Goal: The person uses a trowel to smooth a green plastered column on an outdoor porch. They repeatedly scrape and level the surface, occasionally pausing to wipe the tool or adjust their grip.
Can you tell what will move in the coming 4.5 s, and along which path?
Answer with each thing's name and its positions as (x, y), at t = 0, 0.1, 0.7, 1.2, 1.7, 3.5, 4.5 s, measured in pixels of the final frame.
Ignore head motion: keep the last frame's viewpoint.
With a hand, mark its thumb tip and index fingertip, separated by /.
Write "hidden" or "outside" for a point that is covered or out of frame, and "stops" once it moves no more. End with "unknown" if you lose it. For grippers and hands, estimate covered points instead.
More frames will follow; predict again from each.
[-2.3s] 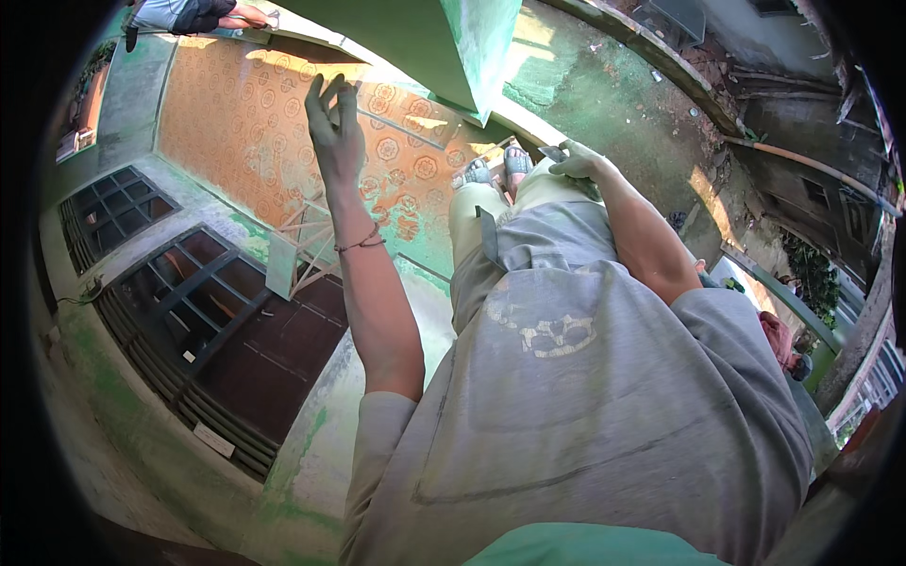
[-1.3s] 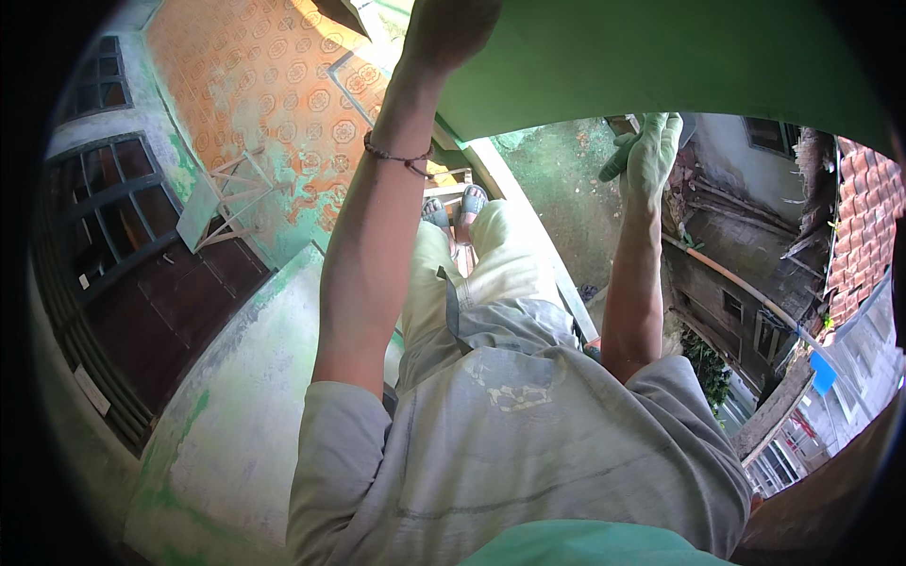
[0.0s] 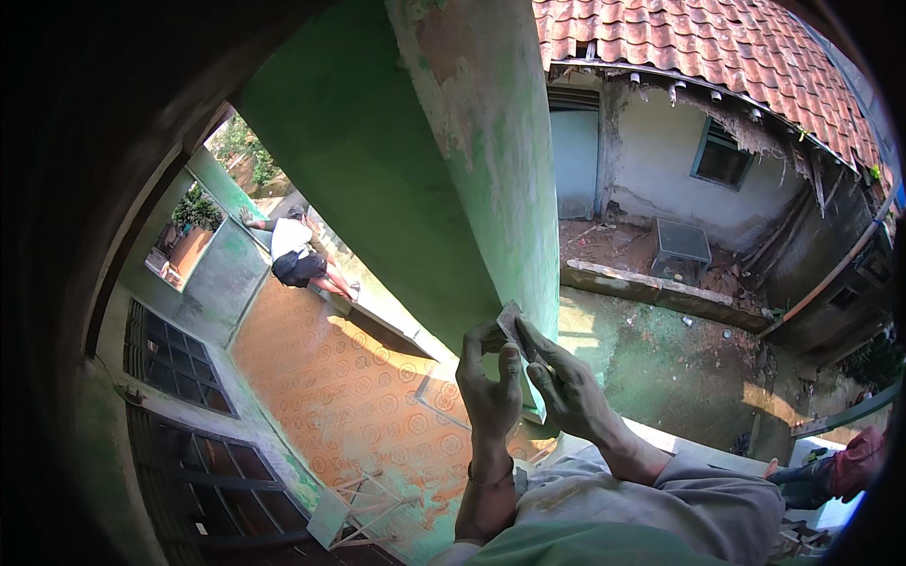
small piece of sandpaper: (511, 323) (508, 313) (499, 204) (507, 165) hidden hidden hidden
left hand: (512, 341)/(498, 324) (515, 336)/(498, 317) (488, 295)/(424, 262) (485, 300)/(425, 260) (453, 315)/(387, 288) (477, 337)/(469, 319) (396, 335)/(398, 316)
right hand: (530, 365)/(529, 313) (527, 360)/(521, 306) (521, 269)/(518, 253) (508, 237)/(506, 214) (503, 164)/(524, 148) (537, 286)/(545, 272) (568, 331)/(560, 319)

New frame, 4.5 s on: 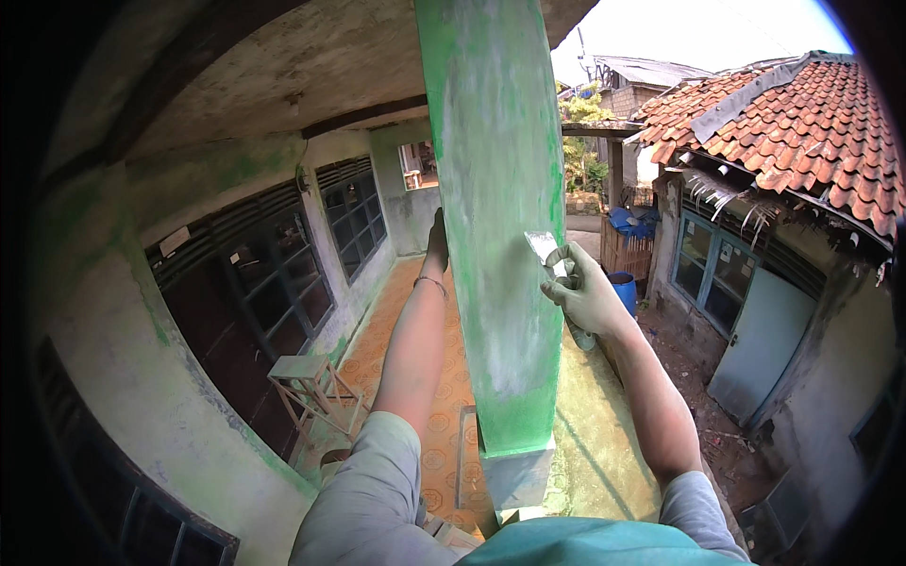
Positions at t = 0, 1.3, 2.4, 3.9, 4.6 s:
putty knife with green and yellow handle: (563, 283) (483, 265) (476, 247) (491, 177) (486, 171)
left hand: (445, 210)/(464, 210) (484, 278)/(468, 224) (454, 217)/(471, 218) (462, 214)/(477, 223) (462, 214)/(481, 225)
right hand: (546, 286)/(551, 267) (494, 226)/(478, 194) (462, 179)/(452, 164) (458, 139)/(448, 126) (457, 125)/(451, 111)

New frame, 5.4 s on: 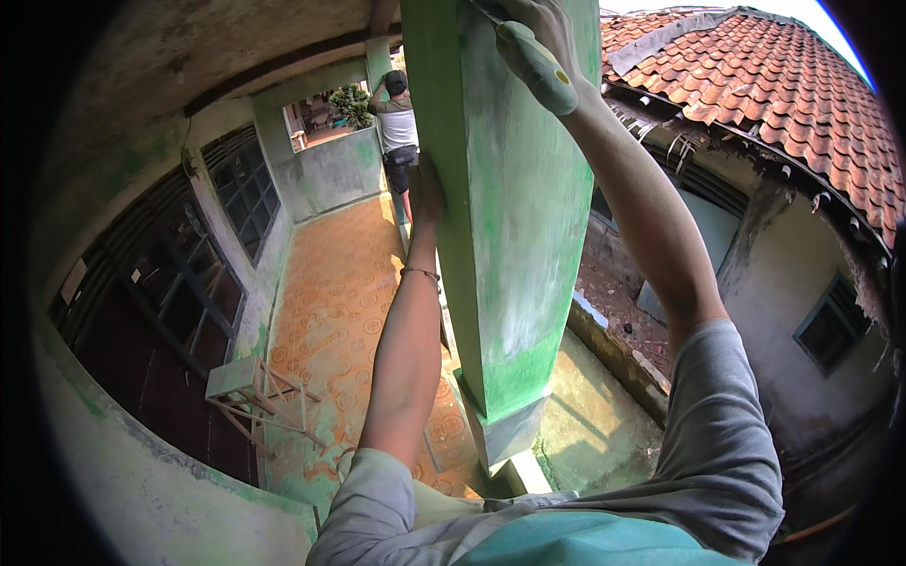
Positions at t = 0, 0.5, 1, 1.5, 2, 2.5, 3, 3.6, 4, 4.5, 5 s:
putty knife with green and yellow handle: (532, 62) (518, 68) (513, 40) (522, 46) (512, 86) (504, 9) (520, 49) (524, 113) (530, 156) outside (537, 18)
left hand: (424, 154)/(433, 158) (425, 158)/(432, 157) (425, 153)/(441, 158) (425, 153)/(442, 159) (425, 159)/(434, 160) (429, 155)/(436, 163) (431, 160)/(437, 164) (432, 161)/(440, 163) (442, 171)/(440, 159) (441, 175)/(432, 159) (432, 162)/(437, 164)
right hand: (489, 15)/(488, 5) (481, 12)/outside (480, 4)/outside (483, 5)/outside (483, 16)/(489, 12) outside outside (487, 51)/(481, 28) (488, 75)/(486, 58) outside outside

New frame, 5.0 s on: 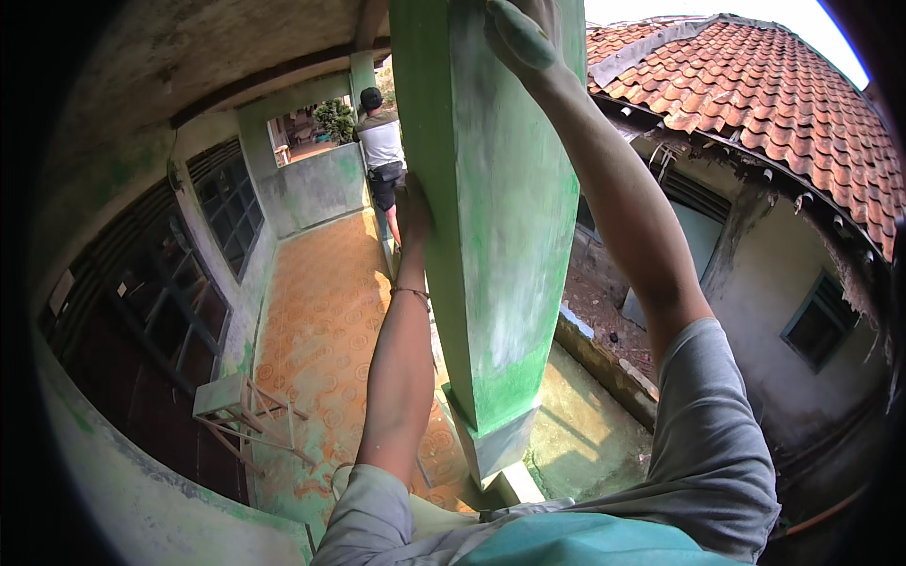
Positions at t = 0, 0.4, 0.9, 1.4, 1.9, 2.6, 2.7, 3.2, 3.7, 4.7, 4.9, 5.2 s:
putty knife with green and yellow handle: (520, 33) outside (518, 20) outside outside outside outside outside outside outside outside outside
left hand: (413, 178)/(418, 180) (416, 180)/(418, 177) (417, 187)/(412, 180) (427, 194)/(413, 179) (430, 197)/(421, 183) (431, 282)/(433, 276) (442, 291)/(438, 282) (474, 341)/(446, 323) (482, 338)/(446, 321) (489, 336)/(454, 318) (486, 336)/(449, 319) (484, 335)/(446, 318)

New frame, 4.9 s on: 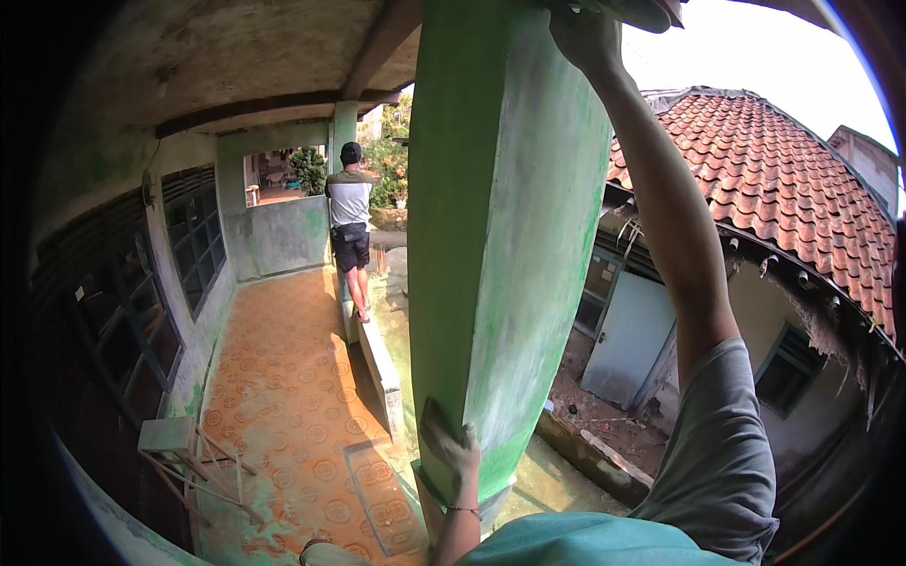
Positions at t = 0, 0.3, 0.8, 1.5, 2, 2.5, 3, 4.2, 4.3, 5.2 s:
putty knife with green and yellow handle: (637, 13) (630, 8) (579, 11) (522, 515) (571, 447) (555, 489) (559, 477) (525, 348) (536, 279) (580, 90)
left hand: (472, 423)/(429, 402) (469, 422)/(426, 401) (470, 423)/(428, 404) (460, 436)/(439, 422) (471, 386)/(425, 363) (470, 328)/(430, 299) (485, 265)/(441, 213) (459, 539)/(445, 528) (460, 537)/(446, 527) (463, 529)/(451, 518)
right hand: outside outside outside (495, 518)/(490, 506) (525, 435)/(524, 416) (516, 473)/(514, 464) (514, 461)/(510, 448) (492, 261)/(491, 238) (504, 207)/(505, 181) (523, 44)/(524, 44)

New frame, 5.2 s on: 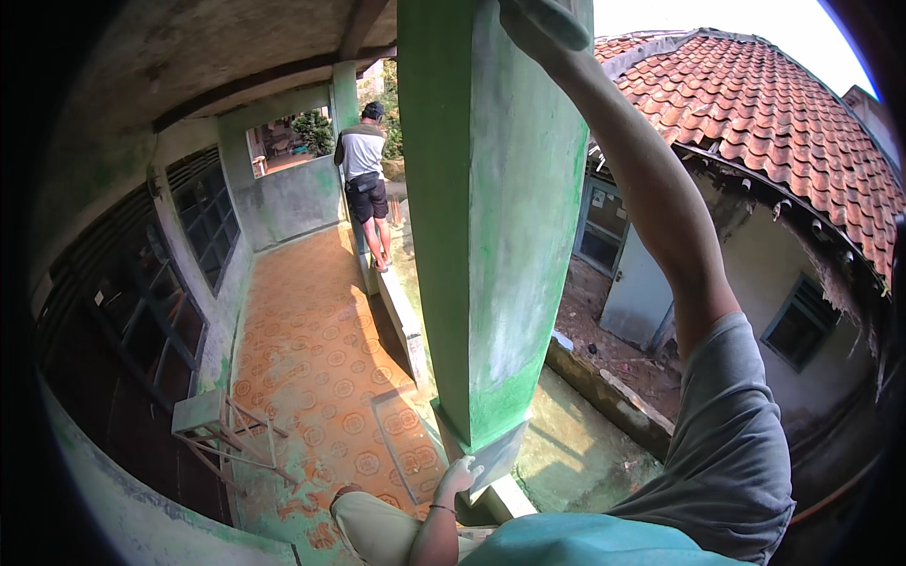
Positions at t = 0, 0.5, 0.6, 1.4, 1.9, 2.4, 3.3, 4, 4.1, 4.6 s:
putty knife with green and yellow handle: (552, 20) (541, 37) (536, 24) (552, 6) outside hidden hidden outside outside outside

